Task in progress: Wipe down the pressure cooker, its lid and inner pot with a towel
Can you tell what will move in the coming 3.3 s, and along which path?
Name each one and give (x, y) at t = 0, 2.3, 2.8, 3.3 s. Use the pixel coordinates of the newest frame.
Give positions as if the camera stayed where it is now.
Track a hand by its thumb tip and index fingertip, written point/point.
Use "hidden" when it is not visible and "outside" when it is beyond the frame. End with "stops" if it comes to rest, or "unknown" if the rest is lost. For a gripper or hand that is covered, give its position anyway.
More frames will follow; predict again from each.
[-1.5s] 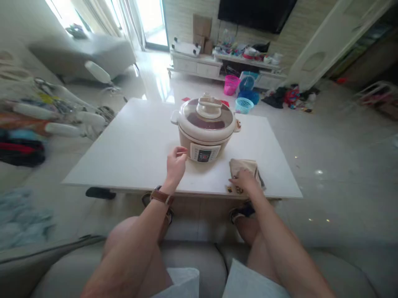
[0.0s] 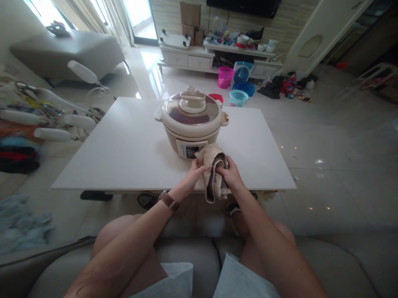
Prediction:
right hand: (213, 167)/(217, 158) (317, 130)/(314, 134) (249, 131)/(252, 131) (225, 122)/(226, 125)

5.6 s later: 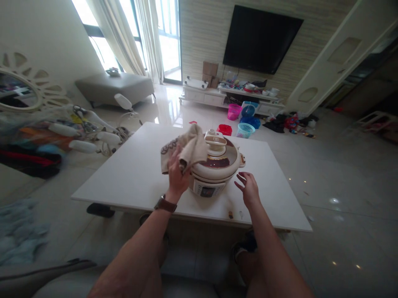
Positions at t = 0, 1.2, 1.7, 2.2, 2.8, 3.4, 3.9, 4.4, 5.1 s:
beige towel with brown pattern: (186, 151) (201, 156) (194, 149) (204, 159) (190, 149) (193, 148) (209, 163) (174, 156) (184, 168)
left hand: (198, 168)/(191, 160) (205, 172)/(203, 156) (196, 160)/(192, 147) (210, 174)/(212, 160) (192, 162)/(186, 149) (194, 158)/(189, 146) (215, 181)/(218, 167) (184, 162)/(183, 161) (193, 177)/(192, 174)
right hand: (243, 172)/(242, 174) (233, 179)/(234, 168) (224, 182)/(235, 166) (224, 183)/(234, 166) (223, 183)/(235, 165) (223, 185)/(234, 166) stops

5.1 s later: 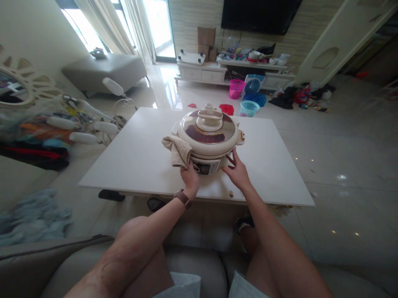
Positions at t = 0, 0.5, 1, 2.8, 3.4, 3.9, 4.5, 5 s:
beige towel with brown pattern: (180, 151) (182, 143) (204, 142) (198, 143) (209, 169) (174, 155) (186, 160) (186, 158)
left hand: (190, 160)/(189, 157) (189, 152)/(190, 150) (208, 161)/(209, 144) (205, 160)/(202, 147) (212, 179)/(213, 177) (175, 150)/(177, 154) (192, 160)/(194, 160) (190, 157)/(193, 157)
right hand: (221, 167)/(233, 145) (219, 161)/(234, 141) (235, 159)/(246, 141) (237, 159)/(245, 142) (241, 160)/(249, 143) (237, 161)/(245, 144) (231, 162)/(237, 144) (229, 163)/(234, 146)

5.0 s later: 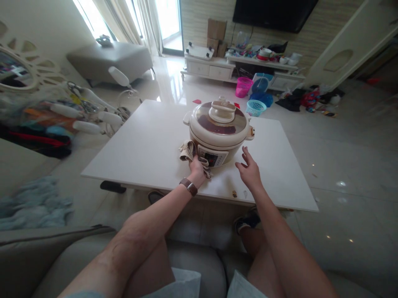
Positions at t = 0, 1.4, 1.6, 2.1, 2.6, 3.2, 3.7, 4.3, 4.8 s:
right hand: (235, 162)/(242, 146) (230, 167)/(233, 148) stops

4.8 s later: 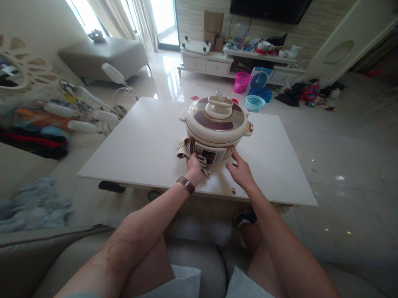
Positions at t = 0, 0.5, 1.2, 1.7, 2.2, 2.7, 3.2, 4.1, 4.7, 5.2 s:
beige towel with brown pattern: (188, 152) (189, 152) (193, 155) (192, 154) (184, 140) (205, 129) (186, 119) (193, 143) (197, 155) (199, 158)
left hand: (195, 152)/(198, 152) (195, 152)/(197, 152) (202, 159)/(202, 159) (198, 154)/(200, 154) (191, 140)/(192, 143) (214, 144)/(215, 128) (192, 129)/(192, 124) unknown

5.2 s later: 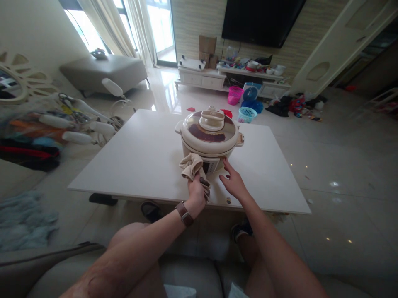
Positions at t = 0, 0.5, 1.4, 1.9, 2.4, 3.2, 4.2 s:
beige towel with brown pattern: (193, 168) (179, 159) (213, 171) (279, 142) (232, 129) (236, 154) (237, 155)
left hand: (198, 172)/(200, 173) (180, 154)/(182, 158) unknown
right hand: (221, 176)/(221, 158) (220, 176)/(221, 158) (228, 170)/(224, 168) (273, 149)/(273, 146) (224, 142)/(230, 128) (223, 165)/(227, 159) (231, 157)/(229, 157)

